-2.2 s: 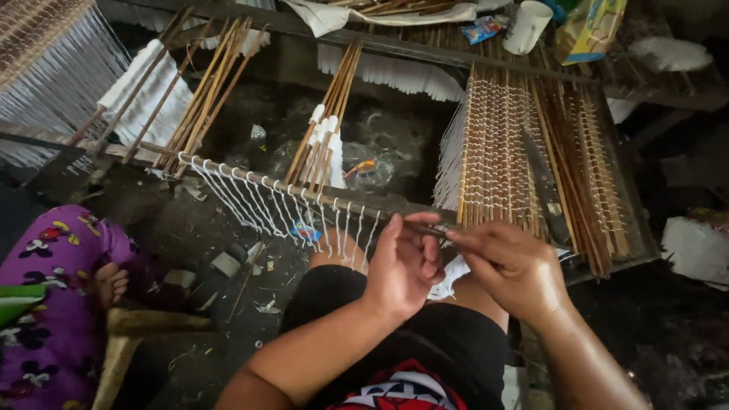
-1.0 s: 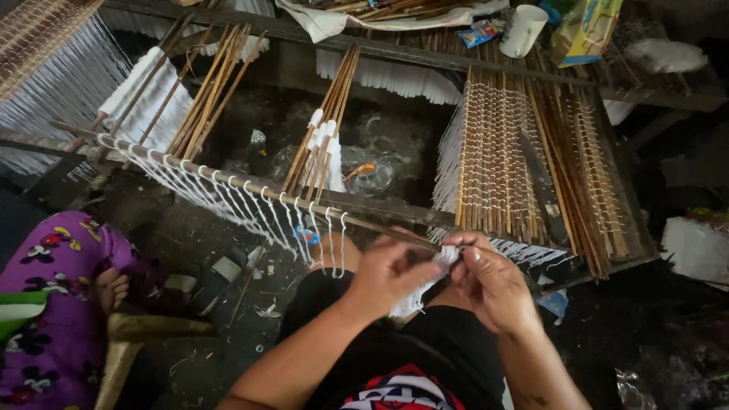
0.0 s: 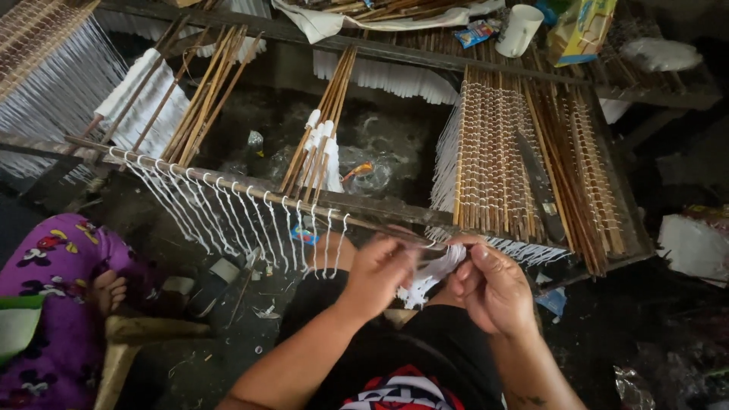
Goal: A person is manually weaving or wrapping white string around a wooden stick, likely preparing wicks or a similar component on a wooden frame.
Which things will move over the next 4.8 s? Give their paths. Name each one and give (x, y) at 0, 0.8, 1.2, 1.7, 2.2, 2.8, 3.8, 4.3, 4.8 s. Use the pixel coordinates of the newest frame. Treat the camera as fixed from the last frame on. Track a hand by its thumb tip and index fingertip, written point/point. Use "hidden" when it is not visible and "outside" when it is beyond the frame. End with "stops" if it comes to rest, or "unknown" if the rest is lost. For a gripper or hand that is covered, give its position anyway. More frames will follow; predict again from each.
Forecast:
dark wooden stick with hanging strings: (279, 199) (284, 186) (290, 182) (292, 171) (279, 156) (274, 157) (403, 73) (471, 111) (519, 166)
bundle of white strings: (435, 271) (448, 256) (443, 276) (435, 271) (446, 270) (446, 264) (569, 208) (631, 256) (667, 287)
left hand: (414, 255)/(417, 260) (450, 270)/(441, 265) (421, 244)/(427, 238) (390, 223)/(403, 216) (403, 230)/(401, 240) (374, 221)/(373, 228) (390, 261)/(392, 266) (234, 82)/(243, 44) (303, 88)/(332, 70)
right hand: (480, 249)/(456, 243) (480, 247)/(459, 242) (489, 248)/(466, 243) (501, 247)/(481, 272) (498, 249)/(476, 267) (492, 250)/(465, 262) (689, 175)/(658, 193) outside outside

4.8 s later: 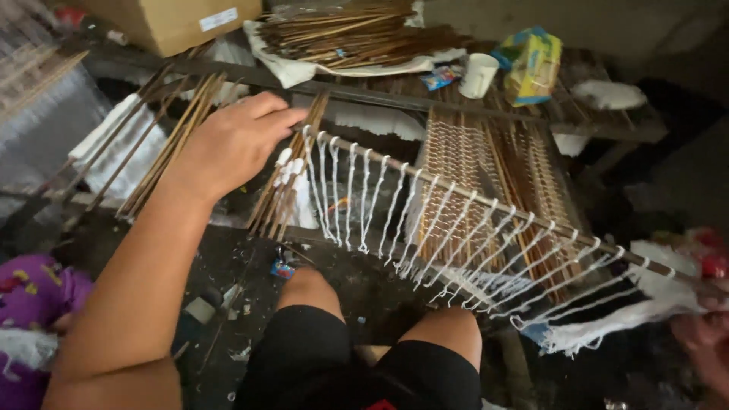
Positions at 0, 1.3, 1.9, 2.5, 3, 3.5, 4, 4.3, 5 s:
dark wooden stick with hanging strings: (478, 199) (419, 95) (395, 81) (375, 168) (409, 179) (425, 182) stops
bundle of white strings: (632, 313) (513, 347) (463, 338) stops
left hand: (275, 131)/(301, 115) (292, 113)/(292, 106) (323, 161)/(313, 161) (332, 220)/(322, 219) (384, 238)/(371, 240) (409, 237)/(397, 249) (399, 231)/(412, 220) stops
right hand: (723, 317)/(708, 307) (461, 335)/(455, 324) (416, 329)/(409, 318) stops

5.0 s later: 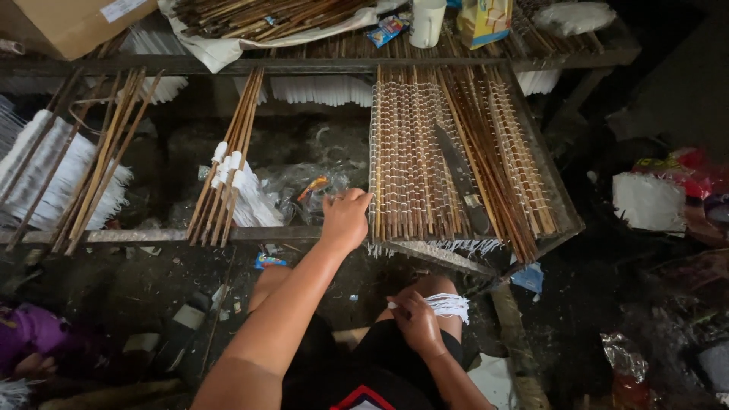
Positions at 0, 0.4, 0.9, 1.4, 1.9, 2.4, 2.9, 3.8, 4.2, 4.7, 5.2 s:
bundle of white strings: (442, 305) (444, 303) (420, 307) (427, 304) (482, 274) (476, 285) (475, 291) (486, 271) (485, 289) (441, 294) (340, 298)
light bamboo stick: hidden hidden hidden (232, 95) (345, 287) (350, 288) (350, 288) (357, 260) (362, 268) (377, 269) (360, 259)
bundle of white strings: hidden hidden hidden (207, 170) (216, 365) (234, 324) (236, 331) (227, 293) (229, 297) (278, 290) hidden
left hand: (358, 211)/(371, 194) (324, 202)/(334, 187) (234, 202)/(233, 178) (190, 202)/(187, 184) (177, 328)/(184, 311) (193, 329)/(199, 309) (195, 332)/(202, 312) (184, 276)/(191, 266) (183, 270)/(192, 267) (268, 280)/(263, 265) (245, 243)/(245, 243)
right hand: (393, 304)/(387, 295) (400, 302)/(398, 294) (451, 276)/(445, 258) (459, 279)/(454, 262) (513, 246)/(521, 245) (517, 252)/(526, 254) (511, 258)/(528, 253) (556, 257)/(549, 229) (547, 269)/(545, 253) (455, 280)/(449, 261) (363, 264)/(359, 249)

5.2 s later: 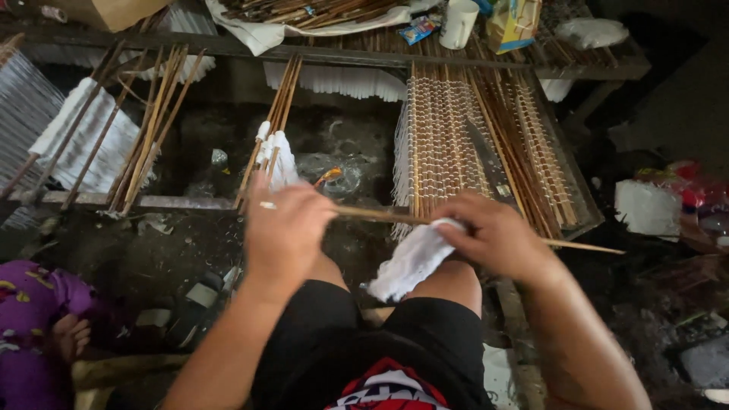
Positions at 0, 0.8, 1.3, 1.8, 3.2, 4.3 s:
bundle of white strings: (412, 260) (412, 259) (412, 269) (418, 261) (411, 263) (419, 274)
light bamboo stick: (439, 223) (394, 216) (401, 210) (394, 218) (397, 226) (393, 236)
left hand: (337, 203)/(335, 202) (389, 220)/(400, 220) (404, 231)/(406, 226) (404, 231)/(408, 243) (389, 238)/(392, 245) (398, 238)/(404, 234)
right hand: (436, 230)/(431, 217) (442, 236)/(438, 230) (443, 233)/(431, 212) (441, 241)/(426, 222) (438, 245)/(440, 241) (428, 253)/(425, 250)

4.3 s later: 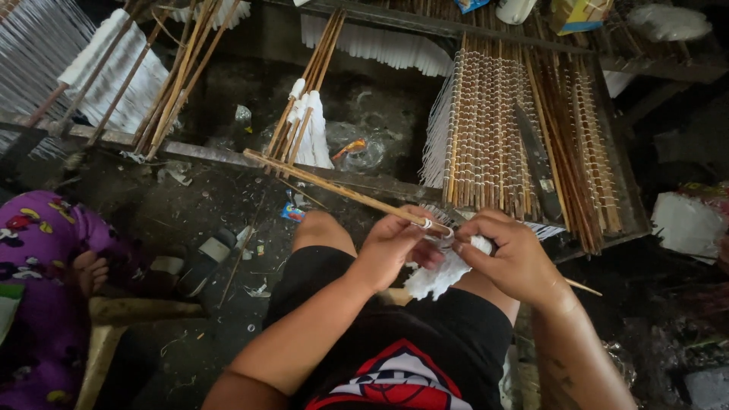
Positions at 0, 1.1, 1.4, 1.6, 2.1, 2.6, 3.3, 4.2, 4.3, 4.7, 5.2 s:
bundle of white strings: (447, 264) (452, 261) (448, 257) (453, 255) (451, 260) (453, 261) (446, 263) (442, 262) (439, 263) (481, 239) (443, 252)
light bamboo stick: (424, 221) (442, 217) (446, 218) (452, 213) (449, 218) (449, 218) (445, 221) (442, 223) (442, 223) (484, 188) (442, 201)
left hand: (428, 223)/(435, 219) (431, 234)/(440, 227) (425, 226)/(431, 217) (426, 229)/(433, 219) (433, 230)/(441, 222) (422, 229)/(431, 224) (420, 228)/(425, 227) (403, 200)/(415, 199) (406, 200)/(418, 202) (378, 264)/(382, 269) (389, 209)/(412, 200)
right hand: (460, 244)/(457, 240) (479, 233)/(463, 216) (485, 235)/(464, 215) (490, 233)/(469, 214) (489, 235)/(472, 218) (478, 239)/(476, 227) (473, 240)/(456, 222) (471, 245)/(451, 226) (473, 248)/(451, 230) (516, 218)/(491, 186) (481, 219)/(472, 204)

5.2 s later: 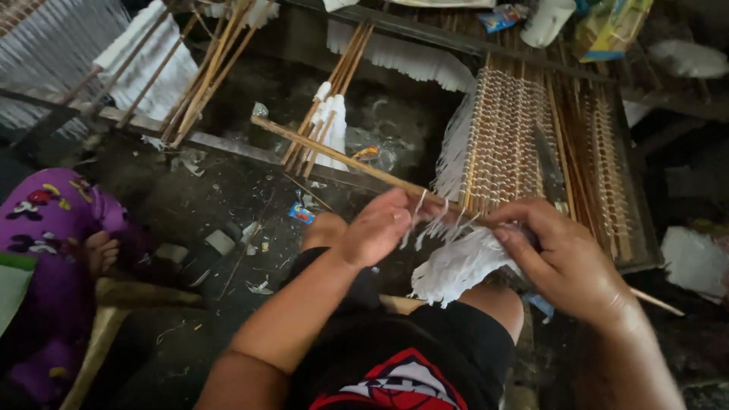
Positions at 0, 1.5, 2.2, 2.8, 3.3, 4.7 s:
bundle of white strings: (461, 262) (428, 248) (449, 250) (457, 227) (445, 248) (446, 252)
light bamboo stick: (465, 212) (442, 217) (458, 205) (473, 182) (468, 218) (423, 197)
left hand: (412, 215)/(435, 209) (312, 182)/(311, 186) (310, 185)/(313, 192) (360, 242)/(360, 242) (365, 188)/(404, 190) (426, 229)/(438, 221)
right hand: (503, 233)/(493, 217) (465, 237)/(460, 220) (487, 226)/(480, 212) (499, 201)/(484, 178) (477, 229)/(462, 213) (483, 234)/(459, 205)

